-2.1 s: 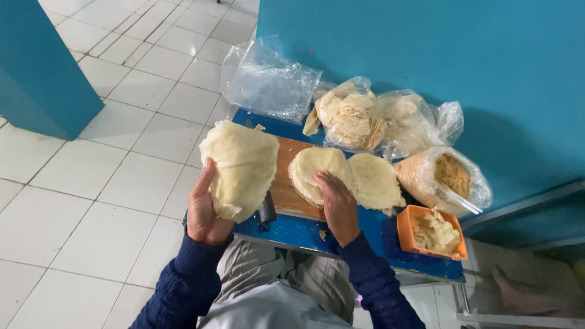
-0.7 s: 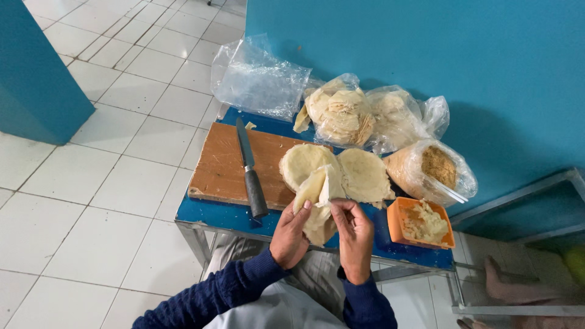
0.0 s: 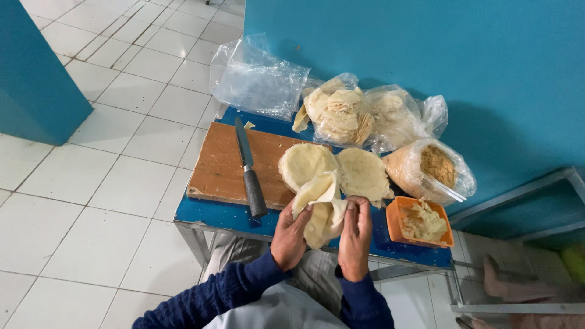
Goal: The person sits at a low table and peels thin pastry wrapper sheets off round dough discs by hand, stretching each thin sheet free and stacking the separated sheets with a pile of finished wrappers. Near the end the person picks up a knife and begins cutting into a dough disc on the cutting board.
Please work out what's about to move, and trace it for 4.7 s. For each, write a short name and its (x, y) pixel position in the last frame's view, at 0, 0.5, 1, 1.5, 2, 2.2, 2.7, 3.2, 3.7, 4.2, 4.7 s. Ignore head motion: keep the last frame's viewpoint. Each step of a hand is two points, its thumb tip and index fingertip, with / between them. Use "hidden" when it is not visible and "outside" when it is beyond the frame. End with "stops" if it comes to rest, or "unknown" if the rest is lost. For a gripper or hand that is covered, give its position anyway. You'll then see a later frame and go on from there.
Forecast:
stack of thin pastry wrappers: (317, 208) (308, 218) (264, 189) (236, 171) (298, 186) (299, 187) (306, 202) (303, 214) (283, 192) (234, 163) (275, 174)
thin pastry wrapper sheet: hidden (343, 217) (359, 208) (311, 167) (311, 160) (311, 160) (311, 160) (311, 160) (311, 160) hidden hidden
thin pastry wrapper sheet: hidden hidden hidden hidden hidden hidden hidden (325, 200) (335, 193) (309, 166) (310, 164)
left hand: (311, 205)/(319, 190) (295, 208)/(308, 193) (241, 181)/(254, 167) (213, 167)/(224, 150) (284, 185)/(300, 169) (293, 192)/(307, 176) (293, 195)/(304, 181) (296, 195)/(302, 183) (267, 182)/(272, 164) (204, 162)/(220, 145) (238, 166)/(266, 151)
right hand: (353, 202)/(344, 202) (351, 203)/(349, 196) (383, 201)/(374, 195) (308, 188)/(303, 172) (299, 201)/(319, 165) (301, 197)/(317, 165) (341, 191)/(329, 183) (353, 198)/(339, 195) (366, 211)/(358, 200) (319, 175)/(313, 161) (324, 190)/(321, 167)

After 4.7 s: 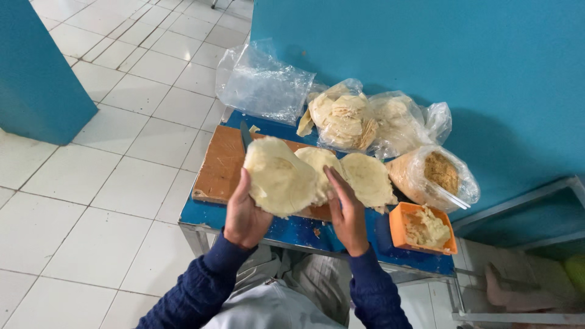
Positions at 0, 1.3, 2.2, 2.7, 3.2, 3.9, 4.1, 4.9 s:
stack of thin pastry wrappers: (279, 177) (317, 197) (316, 218) (296, 192) (231, 165) (237, 169) (249, 174) (332, 223)
thin pastry wrapper sheet: hidden (340, 218) (347, 209) (341, 220) (358, 143) (311, 171) (317, 172) (317, 172)
left hand: (243, 169)/(270, 155) (312, 206)/(307, 180) (307, 211)/(312, 196) (273, 185)/(274, 181) (200, 165)/(204, 148) (204, 167)/(210, 153) (218, 171)/(227, 155) (325, 228)/(325, 232)
right hand: (328, 194)/(325, 172) (354, 218)/(345, 202) (357, 217)/(357, 215) (356, 220)/(354, 216) (360, 150)/(356, 146) (307, 196)/(303, 179) (316, 196)/(313, 175) (334, 232)/(337, 228)

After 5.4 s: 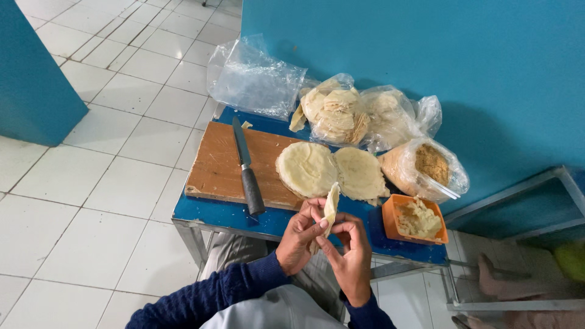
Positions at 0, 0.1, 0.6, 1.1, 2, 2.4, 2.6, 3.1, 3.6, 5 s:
stack of thin pastry wrappers: (328, 212) (326, 213) (325, 217) (323, 217) (302, 213) (294, 209) (288, 209) (273, 189) (225, 162) (315, 215)
thin pastry wrapper sheet: hidden hidden hidden hidden (332, 229) (332, 226) (331, 225) (328, 220) (345, 148) (307, 168)
left hand: (326, 221)/(318, 227) (324, 220)/(318, 226) (327, 224)/(324, 215) (312, 216)/(318, 201) (287, 196)/(289, 196) (275, 188)/(276, 190) (271, 183)/(273, 184) (244, 168)/(248, 168) (189, 158)/(197, 146) (310, 216)/(307, 219)
right hand: (321, 237)/(331, 230) (324, 236)/(331, 232) (331, 235)/(329, 234) (352, 226)/(339, 216) (355, 229)/(346, 220) (360, 229)/(350, 223) (363, 229)/(350, 221) (368, 227)/(358, 218) (337, 167)/(334, 157) (319, 227)/(319, 227)

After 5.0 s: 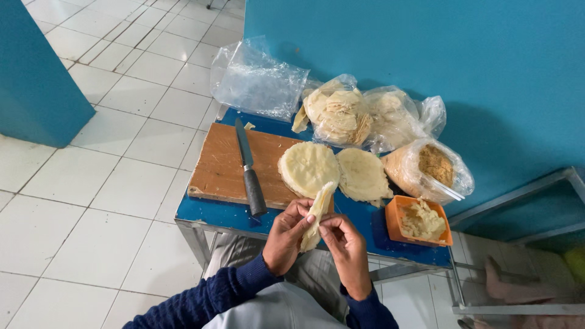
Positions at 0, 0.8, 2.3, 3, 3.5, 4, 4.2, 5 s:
stack of thin pastry wrappers: (317, 216) (316, 217) (320, 230) (319, 232) (320, 236) (318, 232) (316, 229) (303, 213)
left hand: (312, 217)/(310, 220) (316, 219)/(313, 221) (315, 230)/(311, 227) (316, 220)/(319, 202) (314, 221)/(319, 205) (323, 227)/(318, 214) (310, 216)/(314, 204) (286, 195)/(289, 185)
right hand: (322, 228)/(322, 228) (322, 228)/(325, 227) (338, 217)/(340, 217) (344, 229)/(337, 216) (342, 219)/(345, 207) (347, 221)/(344, 219) (360, 217)/(349, 213) (354, 225)/(345, 216)

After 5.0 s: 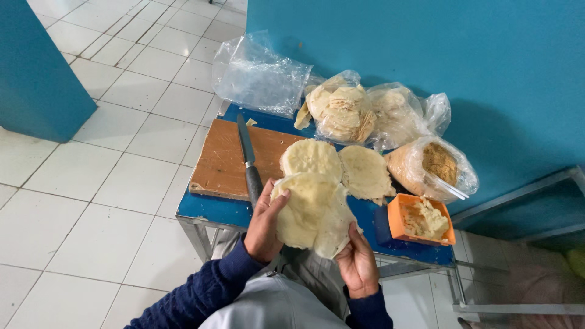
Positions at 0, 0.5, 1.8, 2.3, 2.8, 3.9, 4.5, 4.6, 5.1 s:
stack of thin pastry wrappers: (304, 210) (242, 170) (318, 202) (314, 218) (320, 235) (285, 213) (222, 171) (224, 171) (293, 187)
thin pastry wrapper sheet: (335, 228) (375, 197) (312, 164) (312, 164) (312, 164) (312, 164) hidden hidden hidden
thin pastry wrapper sheet: hidden hidden hidden hidden hidden (337, 229) (314, 164) stops
left hand: (288, 193)/(291, 182) (223, 163)/(232, 144) (300, 199)/(311, 192) (319, 212)/(319, 197) (325, 220)/(328, 207) (266, 186)/(270, 180) (198, 161)/(207, 146) (201, 163)/(212, 145) (271, 174)/(289, 159)
right hand: (355, 223)/(347, 214) (393, 202)/(393, 193) (307, 223)/(326, 203) (337, 212)/(334, 213) (336, 217)/(335, 218) (369, 231)/(361, 223) (321, 174)/(315, 161) (314, 184)/(307, 168) (313, 212)/(320, 187)

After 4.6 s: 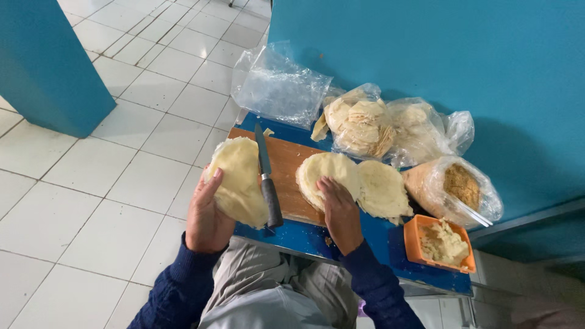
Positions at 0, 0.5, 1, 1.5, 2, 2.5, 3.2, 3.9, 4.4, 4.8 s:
stack of thin pastry wrappers: (239, 181) (307, 201) (335, 230) (334, 230) (333, 237) (326, 246) (331, 256) (324, 261) (316, 238) (269, 197)
thin pastry wrapper sheet: hidden hidden hidden hidden hidden hidden hidden hidden (344, 255) (388, 208)
left hand: (217, 172)/(229, 153) (286, 187)/(305, 172) (334, 231)/(332, 213) (336, 242)/(333, 216) (335, 239)/(331, 215) (324, 226)/(332, 213) (332, 243)/(326, 238) (337, 247)/(327, 240) (309, 218)/(319, 211) (243, 181)/(254, 173)
right hand: (327, 196)/(321, 180) (327, 228)/(335, 203) (353, 240)/(354, 225) (344, 244)/(348, 237) (346, 246)/(350, 243) (353, 239)/(351, 239) (352, 239)/(350, 231) (334, 245)/(341, 247) (360, 247)/(347, 237) (413, 208)/(407, 200)

